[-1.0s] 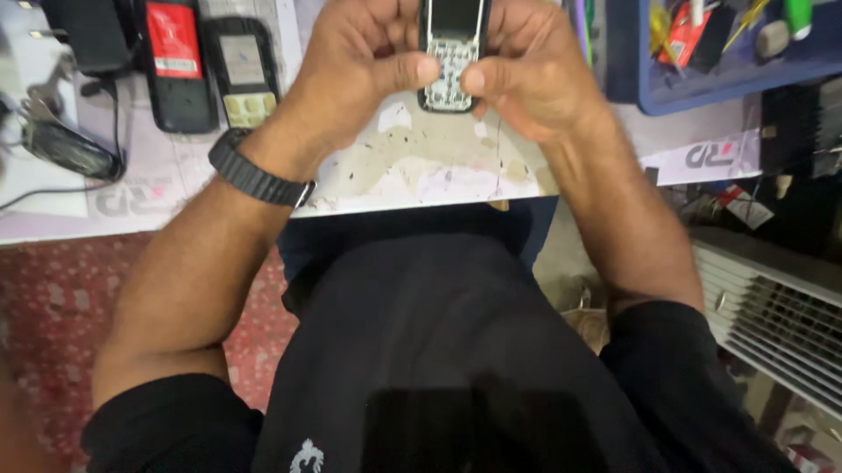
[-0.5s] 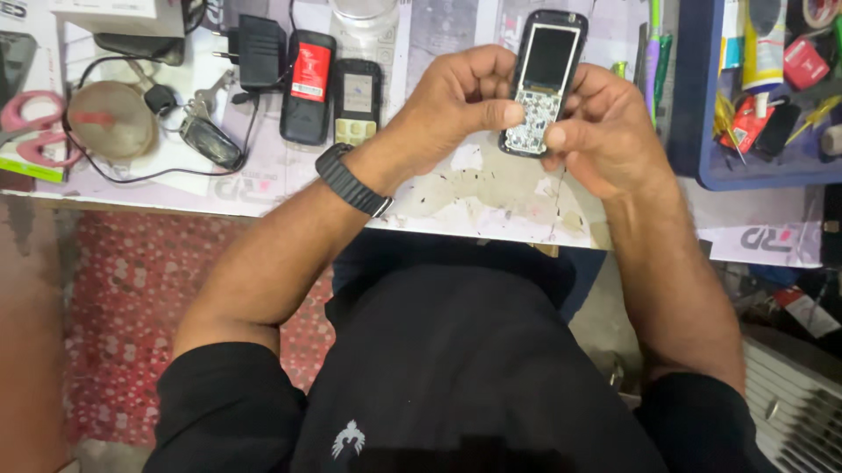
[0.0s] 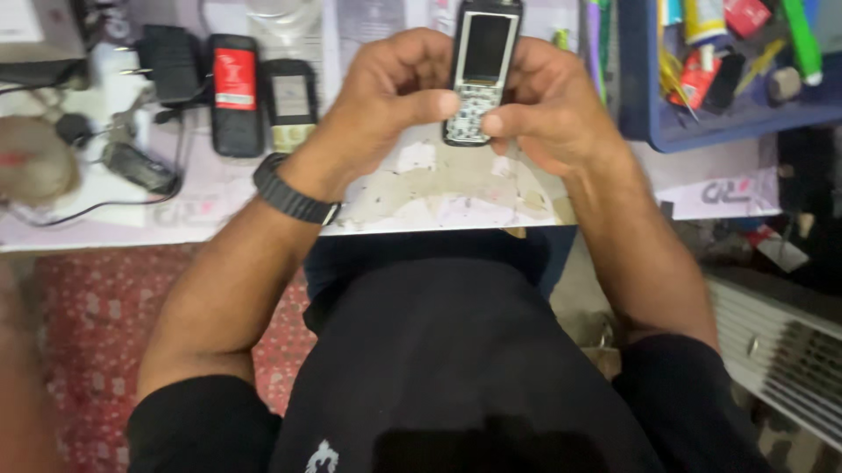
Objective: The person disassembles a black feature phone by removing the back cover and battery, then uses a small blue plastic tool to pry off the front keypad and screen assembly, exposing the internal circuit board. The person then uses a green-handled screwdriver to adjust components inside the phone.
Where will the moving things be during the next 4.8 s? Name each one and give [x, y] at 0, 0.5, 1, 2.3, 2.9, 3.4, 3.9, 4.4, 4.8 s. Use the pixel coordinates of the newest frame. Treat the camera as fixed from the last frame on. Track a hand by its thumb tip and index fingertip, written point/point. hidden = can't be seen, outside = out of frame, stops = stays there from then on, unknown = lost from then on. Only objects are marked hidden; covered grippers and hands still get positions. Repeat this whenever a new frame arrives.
black feature phone with exposed keypad board: [480, 74] [457, 70] [458, 78] [470, 78] [458, 91] [455, 83] [447, 79] [455, 81] [454, 77]
green-handled screwdriver: [604, 39] [604, 39] [604, 39] [583, 46] outside outside [559, 1] outside outside
left hand: [461, 101]/[465, 69] [443, 93]/[440, 72] [442, 97]/[435, 74] [451, 104]/[473, 29] [450, 108]/[469, 55] [448, 100]/[466, 39] [457, 109]/[460, 32] [468, 119]/[471, 37] [468, 116]/[471, 37]
right hand: [486, 119]/[480, 73] [549, 63]/[564, 44] [558, 132]/[569, 115] [593, 69]/[600, 47] outside [552, 2]/outside [544, 9]/outside outside outside

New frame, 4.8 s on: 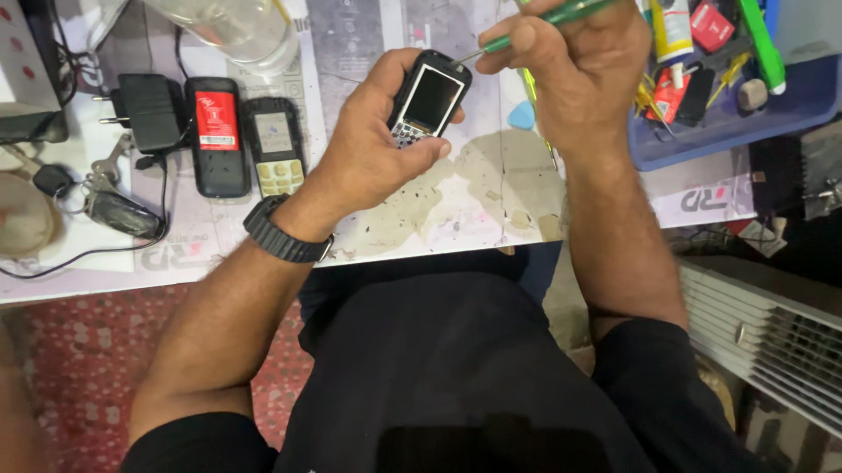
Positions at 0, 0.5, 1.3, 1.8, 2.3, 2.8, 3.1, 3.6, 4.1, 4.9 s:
black feature phone with exposed keypad board: [428, 108] [423, 104] [419, 104] [407, 93] [403, 91] [403, 90] [403, 90] [408, 92] [396, 94] [400, 93]
green-handled screwdriver: [534, 26] [508, 100] [504, 31] [559, 49] [465, 75] [463, 71] [466, 73] [466, 74] [451, 144] [515, 134]
left hand: [444, 145]/[442, 68] [443, 138]/[436, 62] [437, 133]/[433, 61] [411, 99]/[418, 54] [370, 55]/[414, 35] [373, 53]/[420, 47] [369, 53]/[422, 45] [365, 54]/[425, 45] [350, 53]/[417, 47] [358, 54]/[412, 46]
right hand: [523, 27]/[527, 11] [466, 85]/[493, 67] [500, 27]/[494, 21] [541, 45]/[524, 47] [426, 100]/[439, 41] [423, 93]/[436, 46] [420, 98]/[435, 36] [417, 96]/[444, 58] [409, 130]/[426, 117] [473, 135]/[461, 110]

